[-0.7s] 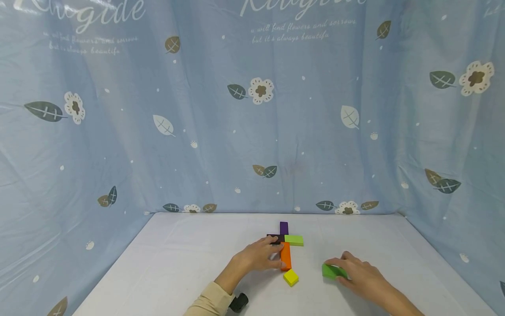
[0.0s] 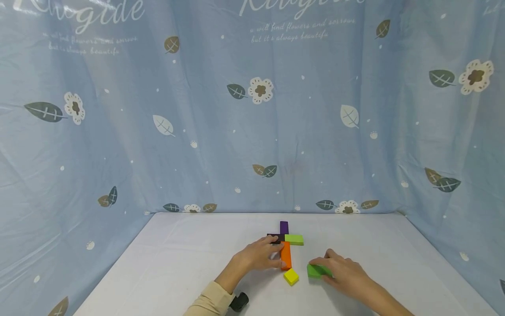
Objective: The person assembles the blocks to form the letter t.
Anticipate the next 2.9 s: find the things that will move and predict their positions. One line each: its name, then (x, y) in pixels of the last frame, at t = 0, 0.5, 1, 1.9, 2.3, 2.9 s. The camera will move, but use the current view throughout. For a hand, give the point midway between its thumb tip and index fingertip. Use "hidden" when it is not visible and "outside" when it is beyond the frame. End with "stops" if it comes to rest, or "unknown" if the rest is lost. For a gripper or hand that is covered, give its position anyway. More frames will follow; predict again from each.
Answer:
green triangular block: (318, 271) (311, 275) (310, 280) (309, 283) stops
right hand: (317, 278) (310, 281) (309, 286) (308, 290) stops

